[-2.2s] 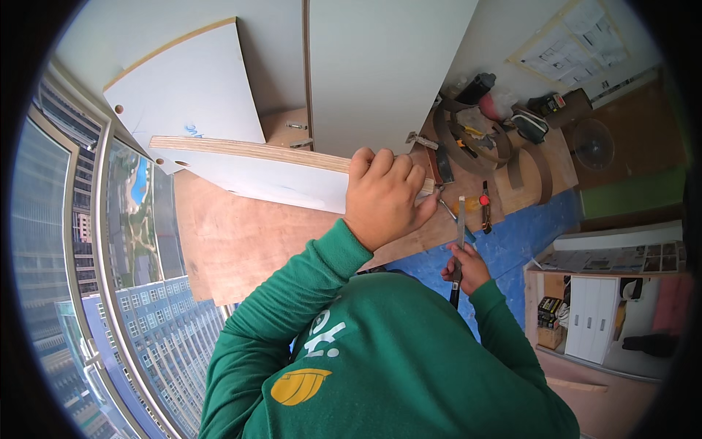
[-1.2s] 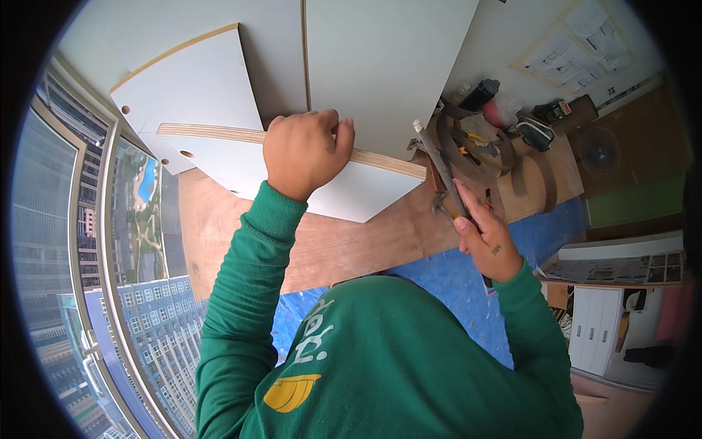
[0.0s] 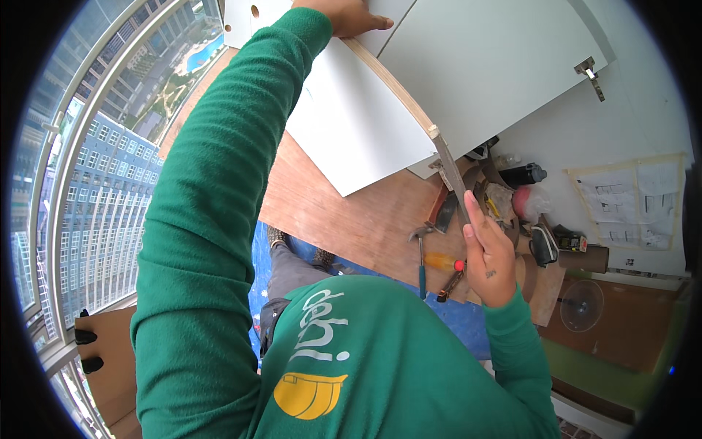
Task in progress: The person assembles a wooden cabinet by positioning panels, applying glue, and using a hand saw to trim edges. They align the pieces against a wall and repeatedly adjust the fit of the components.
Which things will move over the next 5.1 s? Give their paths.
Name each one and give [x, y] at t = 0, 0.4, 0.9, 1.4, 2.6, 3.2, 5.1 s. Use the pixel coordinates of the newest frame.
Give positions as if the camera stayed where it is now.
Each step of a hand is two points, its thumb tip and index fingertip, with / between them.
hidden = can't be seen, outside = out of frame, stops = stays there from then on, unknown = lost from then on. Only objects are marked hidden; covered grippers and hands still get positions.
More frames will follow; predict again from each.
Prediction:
metal file with black handle: [461, 193] [461, 170] [444, 146] [464, 195] [446, 152] [452, 157] [471, 154]
right hand: [467, 227]/[467, 189] [470, 207]/[469, 165] [458, 188]/[453, 145] [470, 232]/[471, 192] [457, 191]/[454, 149] [464, 193]/[459, 150] [475, 181]/[479, 147]

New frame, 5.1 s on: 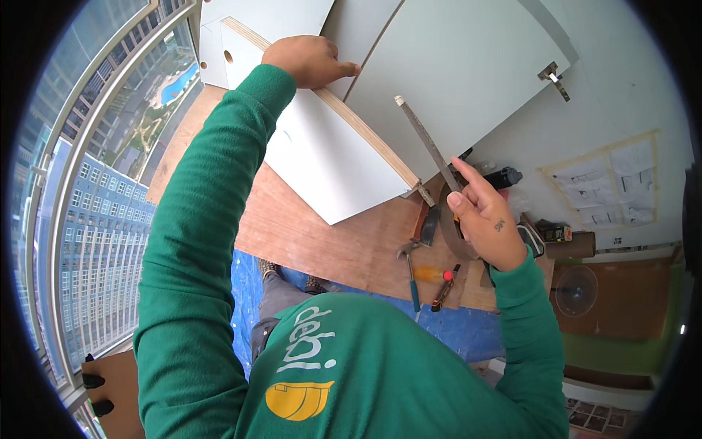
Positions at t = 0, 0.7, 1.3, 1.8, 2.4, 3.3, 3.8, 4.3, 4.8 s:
metal file with black handle: [445, 171] [452, 216] [438, 212] [443, 199] [426, 174] [408, 171] [404, 174] [417, 194] [415, 191]
left hand: [355, 67]/[325, 68] [357, 63]/[326, 65] [361, 58]/[330, 59] [364, 57]/[334, 58] [364, 56]/[335, 56] [348, 61]/[324, 63] [341, 64]/[320, 66] [336, 62]/[316, 69] [332, 62]/[314, 70]
right hand: [451, 196]/[452, 163] [457, 256]/[460, 219] [446, 248]/[446, 207] [449, 230]/[447, 190] [439, 207]/[434, 168] [427, 216]/[421, 175] stops

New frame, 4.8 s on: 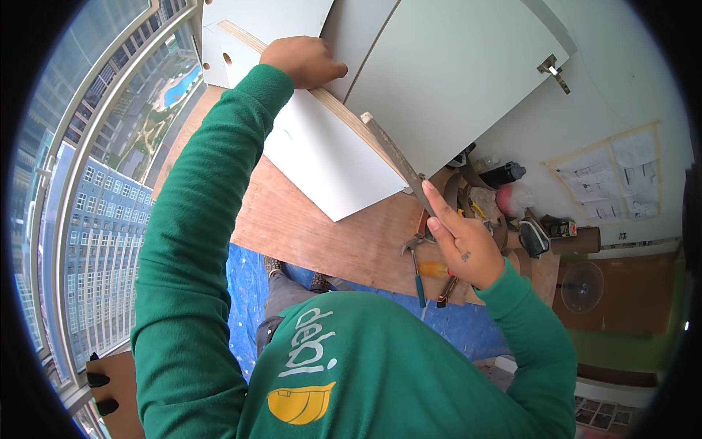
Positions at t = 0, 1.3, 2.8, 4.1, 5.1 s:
metal file with black handle: [418, 188] [436, 163] [411, 164] [423, 218] [416, 168]
white laminated panel with bare plywood edge: [314, 139] [319, 135] [304, 135] [299, 137] [300, 140]
left hand: [333, 63]/[315, 71] [337, 64]/[324, 65] [322, 61]/[320, 64] [318, 64]/[313, 62] [312, 66]/[318, 63]
right hand: [427, 216]/[424, 170] [420, 181]/[408, 165] [424, 207]/[422, 163] [435, 243]/[418, 205] [392, 180]/[386, 172]

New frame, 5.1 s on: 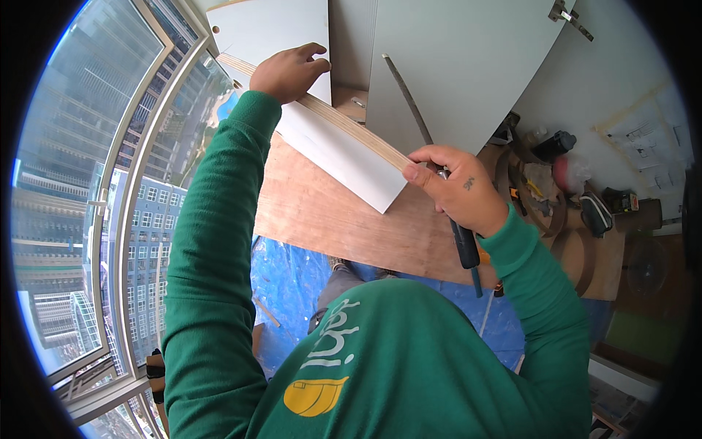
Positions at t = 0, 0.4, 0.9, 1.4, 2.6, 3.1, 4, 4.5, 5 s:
metal file with black handle: [432, 151] [458, 154] [468, 182] [470, 154] [447, 164] [445, 162] [424, 140] [433, 155] [450, 134]
white laminated panel with bare plywood edge: [325, 140] [332, 136] [342, 135] stops
left hand: [317, 69]/[324, 64] [321, 59]/[324, 52] [325, 53]/[337, 46] [331, 50]/[340, 42] [326, 51]/[336, 48] [326, 51]/[338, 47] [329, 48]/[337, 43] [328, 47]/[338, 38] [322, 52]/[338, 47]
right hand: [404, 169]/[404, 160] [451, 183]/[458, 145] [475, 207]/[480, 195] [474, 177]/[482, 165] [467, 207]/[455, 165] [470, 203]/[455, 160] [457, 186]/[435, 140] [466, 199]/[445, 155] [464, 161]/[446, 126]

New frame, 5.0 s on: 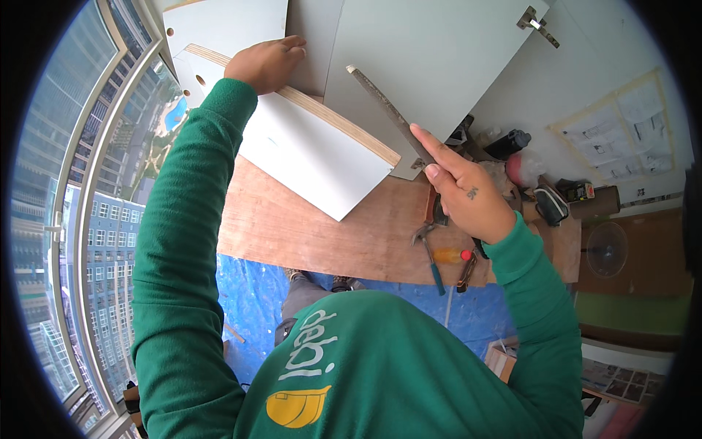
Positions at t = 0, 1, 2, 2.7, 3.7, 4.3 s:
metal file with black handle: [415, 143] [422, 176] [409, 170] [411, 178] [398, 130] [378, 151]
left hand: [280, 57]/[296, 52] [281, 58]/[301, 51] [290, 55]/[297, 52] [283, 55]/[297, 49] [300, 50]/[306, 45] [313, 64]/[306, 66]
right hand: [429, 169]/[410, 134] [451, 214]/[431, 174] [431, 204]/[407, 162] [435, 210]/[412, 169] [427, 167]/[409, 128] [361, 175]/[365, 172]

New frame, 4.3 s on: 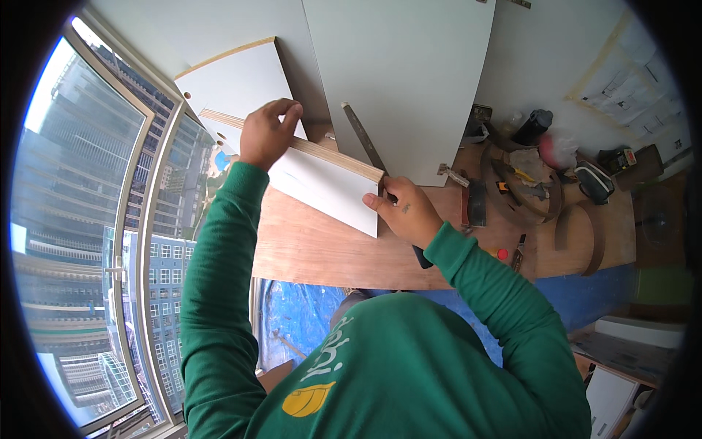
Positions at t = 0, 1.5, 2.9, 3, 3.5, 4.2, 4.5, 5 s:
metal file with black handle: [380, 170] [420, 188] [424, 156] [439, 162] [449, 274] [450, 275] [448, 277] [458, 270]
white laminated panel with bare plywood edge: [305, 176] [305, 183] [307, 185] [306, 184] [279, 172] [301, 182] [311, 181] [298, 178]
left hand: [302, 107]/[300, 109] [282, 128]/[287, 126] [283, 128]/[289, 121] [283, 129]/[288, 122] [382, 183]/[378, 161] [316, 145]/[317, 130] [257, 128]/[259, 120] [270, 102]/[270, 102]
right hand: [366, 195]/[373, 191] [439, 222]/[424, 184] [443, 185]/[425, 148] [450, 192]/[435, 157] [453, 287]/[450, 267] [449, 287]/[444, 275] [449, 290]/[450, 294] [456, 283]/[457, 293]

